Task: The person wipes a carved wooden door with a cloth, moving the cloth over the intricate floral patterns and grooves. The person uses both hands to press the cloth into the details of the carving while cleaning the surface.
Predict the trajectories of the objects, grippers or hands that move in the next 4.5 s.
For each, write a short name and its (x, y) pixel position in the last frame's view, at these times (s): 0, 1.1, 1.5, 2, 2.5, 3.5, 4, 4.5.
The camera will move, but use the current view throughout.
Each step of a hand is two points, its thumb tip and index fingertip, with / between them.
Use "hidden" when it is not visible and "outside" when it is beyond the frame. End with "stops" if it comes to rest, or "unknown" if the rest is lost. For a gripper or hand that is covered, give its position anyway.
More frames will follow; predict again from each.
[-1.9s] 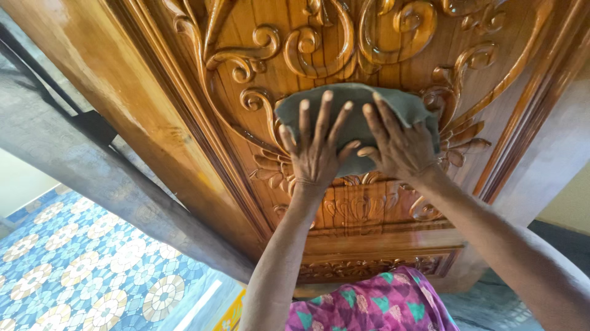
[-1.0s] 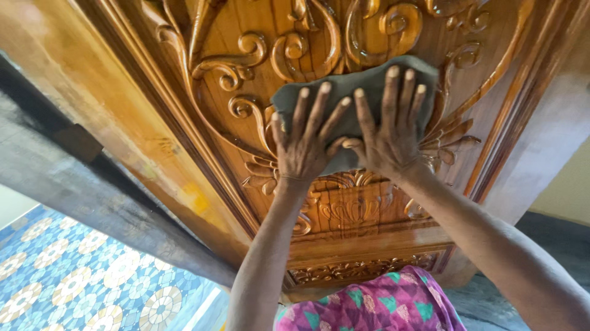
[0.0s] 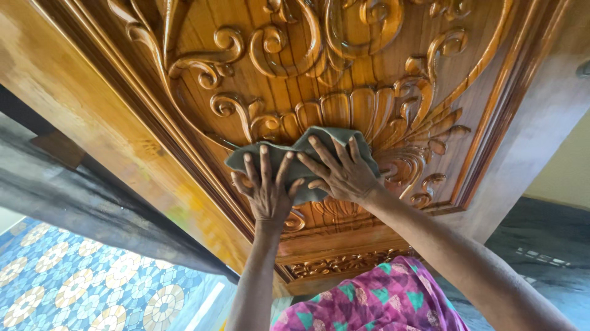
dark grey-green cloth: (302, 164) (380, 191) (376, 201) (340, 218) (329, 239) (378, 214) (395, 205) (375, 234)
left hand: (304, 181)/(289, 153) (379, 202)/(375, 183) (369, 213)/(368, 195) (336, 233)/(329, 219) (328, 252)/(317, 237) (386, 228)/(381, 207) (394, 224)/(397, 201) (373, 249)/(372, 230)
right hand: (311, 187)/(300, 159) (381, 207)/(394, 176) (372, 217)/(387, 189) (340, 238)/(347, 210) (329, 262)/(326, 238) (384, 234)/(390, 206) (394, 231)/(410, 197) (374, 254)/(385, 226)

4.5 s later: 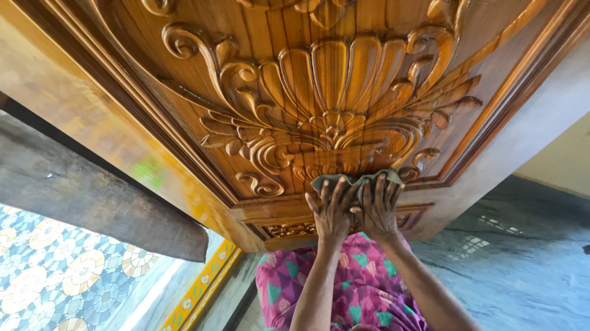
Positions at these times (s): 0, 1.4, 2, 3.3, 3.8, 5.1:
dark grey-green cloth: (357, 188) (302, 208) (309, 208) (414, 200) (369, 207) (281, 216)
left hand: (352, 202)/(354, 183) (305, 221)/(293, 203) (317, 223)/(305, 202) (396, 222)/(407, 198) (358, 227)/(361, 206) (288, 230)/(265, 214)
right hand: (352, 208)/(368, 180) (303, 231)/(305, 204) (316, 225)/(316, 202) (405, 214)/(431, 194) (362, 223)/(380, 201) (284, 243)/(289, 210)

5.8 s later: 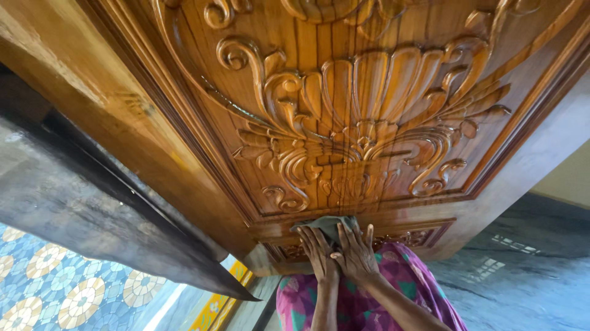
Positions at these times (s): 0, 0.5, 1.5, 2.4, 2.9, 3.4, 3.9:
dark grey-green cloth: (327, 228) (333, 216) (353, 160) outside outside outside outside
left hand: (331, 240)/(313, 225) (342, 235)/(330, 216) (362, 181)/(353, 157) (385, 20)/outside outside outside outside
right hand: (329, 254)/(343, 222) (335, 244)/(349, 213) (350, 190)/(370, 146) (401, 23)/outside outside outside outside

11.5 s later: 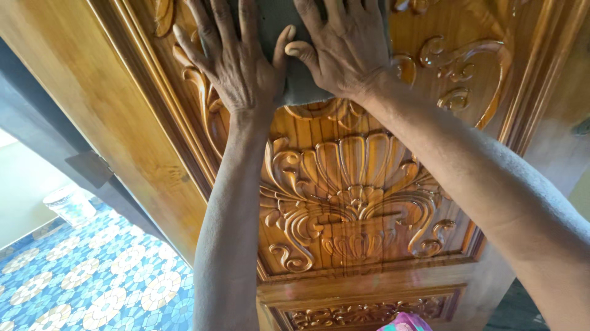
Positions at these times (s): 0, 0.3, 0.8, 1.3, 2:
dark grey-green cloth: (290, 39) (263, 49) (231, 63) (219, 63) (275, 60)
left hand: (290, 27)/outside (267, 43)/outside (242, 62)/(184, 21) (237, 64)/(173, 23) (299, 62)/(241, 13)
right hand: (286, 57)/outside (260, 69)/outside (229, 82)/(227, 18) (221, 92)/(207, 23) (283, 90)/(283, 12)

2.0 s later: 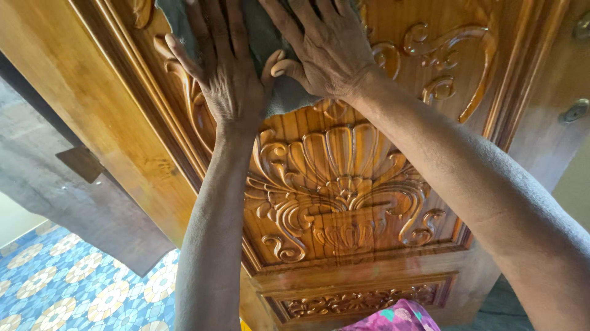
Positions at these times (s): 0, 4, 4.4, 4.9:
dark grey-green cloth: (263, 44) outside (297, 5) (257, 29)
left hand: (288, 46)/outside outside (312, 15)/outside (280, 51)/outside

